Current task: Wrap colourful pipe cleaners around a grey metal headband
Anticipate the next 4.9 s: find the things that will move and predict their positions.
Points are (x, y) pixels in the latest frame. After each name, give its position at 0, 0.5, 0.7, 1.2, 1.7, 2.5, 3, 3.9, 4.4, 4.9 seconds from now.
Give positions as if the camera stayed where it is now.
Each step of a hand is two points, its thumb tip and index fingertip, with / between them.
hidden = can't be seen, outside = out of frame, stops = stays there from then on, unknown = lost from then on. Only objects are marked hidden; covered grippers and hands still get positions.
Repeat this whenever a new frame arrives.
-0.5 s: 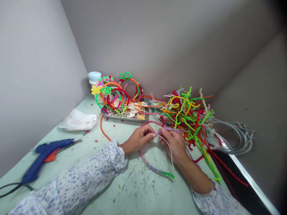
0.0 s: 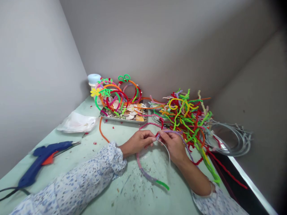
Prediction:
partly wrapped grey metal headband: (139, 162) (137, 161) (137, 162) (135, 156) (137, 153) (138, 154) (138, 155) (138, 156) stops
long lilac pipe cleaner: (179, 136) (179, 135) (179, 135) (177, 132) (177, 127) (182, 120) (179, 122) (179, 128) (181, 135) (183, 134)
left hand: (157, 139)/(156, 142) (157, 141)/(158, 143) (156, 141)/(157, 144) (151, 132)/(150, 135) (147, 126)/(147, 128) (150, 131)/(149, 133) (150, 131)/(149, 134) (150, 133)/(151, 132) stops
right hand: (161, 131)/(159, 138) (160, 132)/(160, 139) (159, 131)/(159, 139) (164, 131)/(160, 127) (176, 127)/(175, 121) (155, 131)/(153, 131) (154, 132)/(152, 132) (154, 132)/(153, 133) (153, 133)/(151, 132) (154, 133)/(153, 136)

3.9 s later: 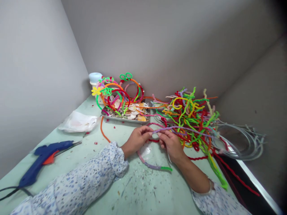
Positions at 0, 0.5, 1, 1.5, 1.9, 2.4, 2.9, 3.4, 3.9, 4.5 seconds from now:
long lilac pipe cleaner: (185, 128) (187, 135) (190, 135) (194, 138) (195, 137) (193, 152) (183, 163) (186, 164) (180, 170) (181, 172)
left hand: (154, 133)/(155, 133) (153, 134)/(154, 134) (152, 134)/(154, 134) (151, 134)/(154, 133) (152, 133)/(153, 136) (151, 132)/(151, 136) (152, 133)/(150, 137) (155, 136)/(154, 136) (155, 136)/(153, 138) (154, 137)/(153, 139)

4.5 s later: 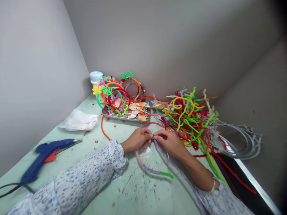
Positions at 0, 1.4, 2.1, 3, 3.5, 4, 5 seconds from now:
partly wrapped grey metal headband: (139, 159) (146, 159) (146, 161) (143, 160) (138, 157) (135, 151) (138, 143)
long lilac pipe cleaner: (179, 170) (200, 159) (188, 172) (189, 173) (190, 173) (192, 174) (182, 128)
left hand: (154, 136)/(153, 138) (155, 131)/(152, 133) (153, 133)/(153, 135) (153, 133)/(153, 135) (155, 135)/(153, 138) (154, 138)/(153, 140) (151, 124)/(149, 125)
right hand: (156, 136)/(153, 137) (158, 131)/(157, 131) (154, 134)/(154, 132) (156, 135)/(154, 133) (157, 137)/(153, 136) (159, 139)/(153, 137) (160, 130)/(159, 132)

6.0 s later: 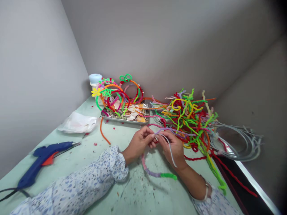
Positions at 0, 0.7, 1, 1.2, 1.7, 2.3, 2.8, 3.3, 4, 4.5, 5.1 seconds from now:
partly wrapped grey metal headband: (144, 164) (141, 165) (142, 164) (141, 164) (142, 164) (136, 157) (135, 146) (135, 140) (136, 141) (145, 163) (146, 165)
long lilac pipe cleaner: (179, 132) (177, 130) (176, 129) (176, 129) (176, 129) (178, 131) (163, 103) (122, 148) (117, 153) (166, 172) (166, 176)
left hand: (157, 134)/(154, 136) (157, 137)/(154, 139) (157, 136)/(154, 137) (157, 136)/(153, 138) (156, 136)/(153, 138) (157, 140)/(154, 142) (155, 141)/(152, 141) (155, 143)/(152, 144) (156, 140)/(154, 141) (155, 135)/(154, 136) (154, 137)/(154, 138)
right hand: (157, 137)/(157, 136) (159, 137)/(159, 138) (159, 137)/(158, 136) (158, 136)/(157, 136) (157, 136)/(157, 135) (158, 140)/(157, 140) (157, 141)/(156, 141) (156, 142)/(156, 143) (157, 140)/(156, 139) (158, 135)/(155, 137) (156, 137)/(156, 140)

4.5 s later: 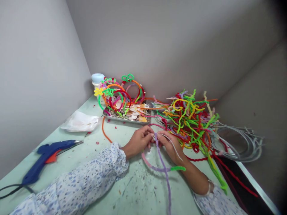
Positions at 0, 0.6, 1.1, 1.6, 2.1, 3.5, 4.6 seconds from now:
partly wrapped grey metal headband: (146, 162) (146, 163) (144, 163) (143, 162) (141, 161) (136, 153) (137, 155)
long lilac pipe cleaner: (165, 171) (166, 175) (164, 177) (164, 177) (162, 177) (165, 154) (167, 148)
left hand: (155, 135)/(154, 135) (154, 136)/(154, 138) (155, 137)/(155, 138) (155, 137)/(154, 138) (155, 139)/(154, 140) (154, 142)/(152, 143) (153, 131)/(152, 131)
right hand: (158, 135)/(156, 137) (157, 136)/(156, 139) (158, 138)/(157, 141) (157, 139)/(156, 138) (158, 140)/(155, 140) (158, 144)/(154, 142) (169, 131)/(163, 127)

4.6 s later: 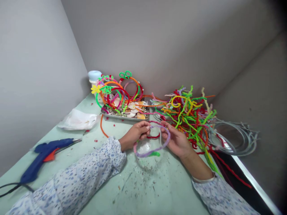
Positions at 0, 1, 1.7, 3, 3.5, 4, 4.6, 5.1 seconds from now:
partly wrapped grey metal headband: (136, 151) (142, 156) (140, 157) (138, 158) (137, 156) (136, 157) stops
long lilac pipe cleaner: (165, 143) (183, 129) (184, 128) (191, 136) (191, 137) (183, 166) (187, 163) (171, 171)
left hand: (151, 127)/(151, 127) (155, 131)/(151, 132) (152, 132)/(151, 134) (151, 133)/(149, 134) (152, 132)/(151, 134) (152, 133)/(150, 136) stops
right hand: (168, 126)/(162, 123) (158, 129)/(156, 133) (156, 132)/(155, 134) (156, 136)/(152, 135) (155, 135)/(153, 133) (155, 136)/(151, 136) (154, 134)/(154, 136) (152, 136)/(152, 138)

